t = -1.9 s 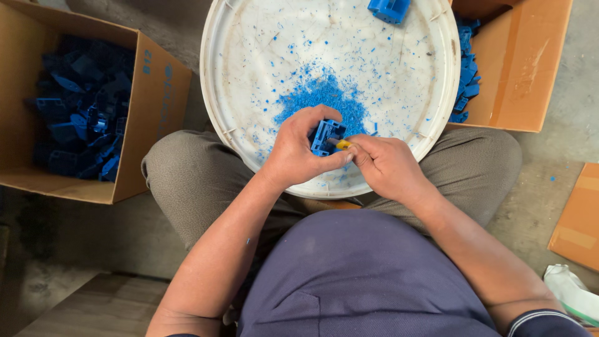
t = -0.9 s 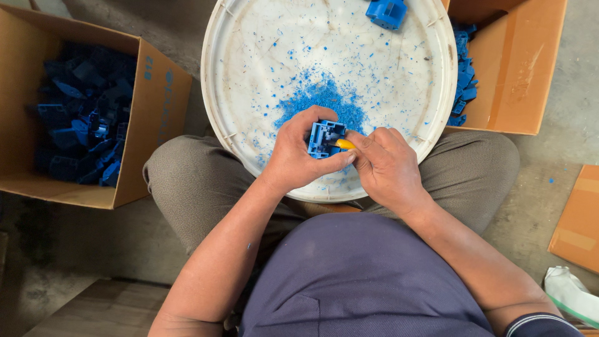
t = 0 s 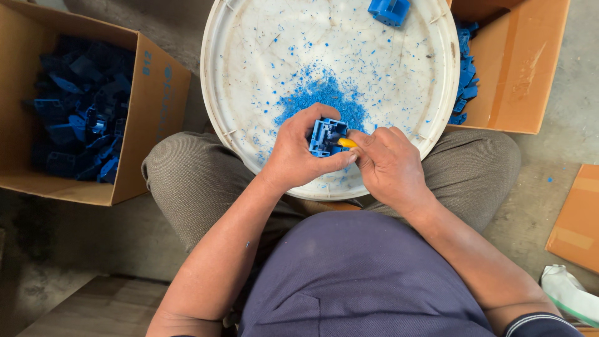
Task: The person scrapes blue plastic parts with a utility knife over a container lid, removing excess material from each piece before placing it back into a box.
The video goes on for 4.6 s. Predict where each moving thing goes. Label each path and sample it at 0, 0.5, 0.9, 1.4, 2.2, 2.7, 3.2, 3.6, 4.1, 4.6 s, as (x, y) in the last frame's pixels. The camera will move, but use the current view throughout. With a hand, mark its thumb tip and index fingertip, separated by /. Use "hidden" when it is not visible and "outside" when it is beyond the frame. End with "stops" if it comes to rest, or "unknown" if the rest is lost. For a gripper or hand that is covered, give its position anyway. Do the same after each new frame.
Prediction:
yellow-handled utility knife: (346, 142) (346, 143) (346, 143) (342, 152) (354, 149) (361, 138) (333, 157) (351, 137) (374, 111) (337, 117)
blue plastic housing: (328, 138) (328, 138) (328, 137) (329, 145) (323, 142) (314, 144) (316, 153) (319, 137) (324, 118) (298, 117)
left hand: (353, 155)/(337, 123) (354, 158)/(338, 124) (353, 156)/(339, 120) (344, 164)/(341, 133) (343, 174)/(334, 125) (340, 174)/(324, 124) (375, 145)/(366, 104) (400, 156)/(398, 109) (317, 132)/(299, 94) (299, 98)/(299, 95)
right hand: (360, 153)/(350, 134) (359, 154)/(350, 135) (356, 155)/(349, 138) (347, 157)/(352, 160) (361, 153)/(350, 151) (364, 147)/(351, 145) (345, 169)/(335, 158) (356, 157)/(349, 140) (350, 123)/(349, 122) (337, 129)/(328, 125)

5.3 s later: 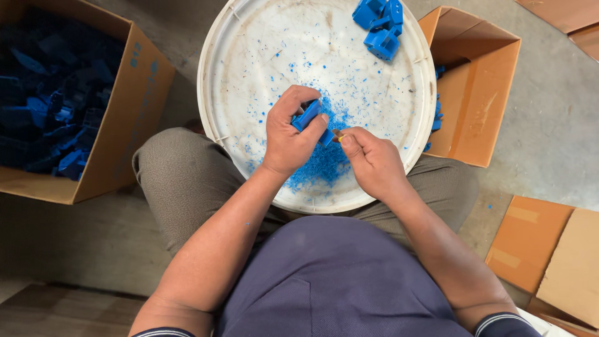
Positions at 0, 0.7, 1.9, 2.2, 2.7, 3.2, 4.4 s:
yellow-handled utility knife: (340, 136) (334, 140) (350, 135) (348, 136) (339, 149) (359, 145) (351, 148)
blue plastic housing: (313, 121) (316, 118) (327, 133) (327, 133) (326, 135) (325, 143) (311, 157)
left hand: (323, 117)/(319, 100) (324, 112)/(324, 99) (318, 96)/(316, 111) (319, 96)/(314, 112) (319, 96)/(314, 111) (322, 107)/(326, 127) (308, 124)/(315, 131)
right hand: (344, 139)/(339, 139) (337, 145)/(334, 148) (326, 141)/(351, 140) (326, 141)/(352, 143) (321, 150)/(340, 155) (336, 154)/(337, 144) (341, 152)/(334, 145)

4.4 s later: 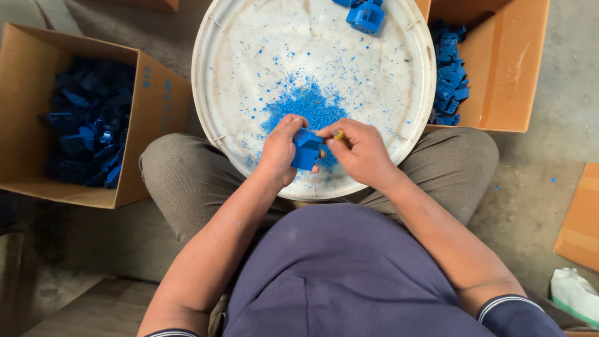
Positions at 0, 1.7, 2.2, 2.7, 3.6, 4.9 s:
yellow-handled utility knife: (340, 136) (326, 110) (329, 117) (332, 124) (334, 122) (352, 118)
blue plastic housing: (366, 17) hidden (274, 125) (317, 126) (328, 131) (327, 128)
right hand: (330, 142)/(323, 136) (329, 120)/(329, 109) (307, 136)/(297, 121) (318, 135)/(319, 120) (305, 157)/(332, 125) (326, 126)/(341, 121)

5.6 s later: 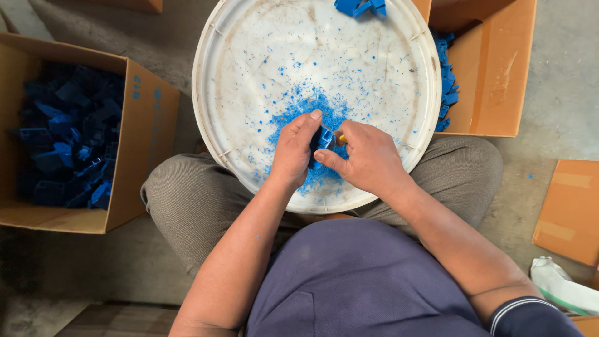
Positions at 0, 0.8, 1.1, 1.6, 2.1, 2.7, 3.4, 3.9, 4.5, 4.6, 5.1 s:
left hand: (316, 114)/(315, 133) (300, 103)/(304, 128) (309, 104)/(311, 129) (311, 104)/(309, 130) (315, 116)/(312, 123) (318, 127)/(312, 126) (315, 115)/(314, 124) (322, 110)/(319, 125) (327, 109)/(321, 123) (327, 107)/(321, 120) (327, 103)/(321, 118)
right hand: (314, 158)/(342, 143) (319, 151)/(342, 143) (315, 151)/(339, 135) (320, 149)/(340, 143) (317, 150)/(340, 140) (315, 149)/(335, 149) (317, 163)/(337, 133) (314, 171)/(338, 135) (312, 166)/(340, 138) stops

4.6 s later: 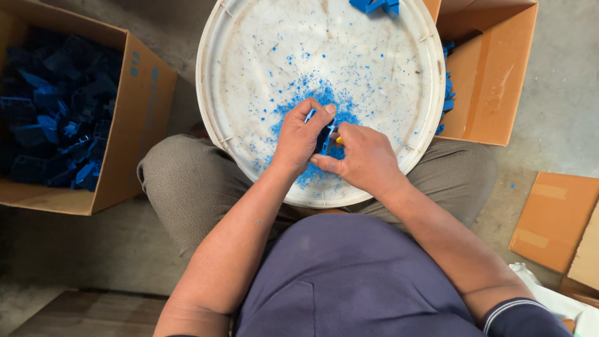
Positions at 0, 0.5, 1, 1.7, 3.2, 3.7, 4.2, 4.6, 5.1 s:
yellow-handled utility knife: (339, 139) (342, 133) (343, 133) (339, 139) (338, 150) (343, 133) (341, 139) (346, 129) (352, 116)
blue plastic housing: (322, 134) (323, 131) (325, 130) (325, 128) (321, 122) (319, 121) (320, 122) (312, 116) (318, 130)
left hand: (331, 107)/(324, 121) (332, 104)/(325, 119) (333, 103)/(325, 117) (334, 102)/(327, 116) (318, 92)/(315, 107) (302, 99)/(306, 105) (303, 101)/(308, 106) (304, 95)/(305, 98) (314, 96)/(315, 109)
right hand: (312, 164)/(340, 142) (313, 165)/(342, 138) (315, 161)/(342, 138) (313, 160)/(343, 143) (315, 153)/(342, 157) (319, 144)/(343, 142) (321, 141)/(341, 147) (343, 131)/(344, 136) (331, 107)/(344, 108)

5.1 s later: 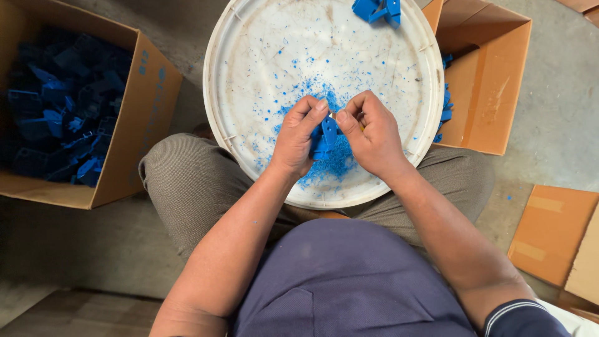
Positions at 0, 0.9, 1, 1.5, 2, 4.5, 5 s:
yellow-handled utility knife: (358, 124) (345, 136) (345, 137) (345, 137) (345, 135) (320, 152) (345, 158)
blue plastic housing: (324, 137) (324, 131) (324, 131) (326, 132) (327, 130) hidden (321, 151)
right hand: (339, 115)/(350, 116) (319, 152)/(339, 136) (319, 151)/(339, 138) (320, 153)/(341, 139) (321, 151)/(342, 139) (314, 164)/(312, 156) (320, 179)/(342, 159)

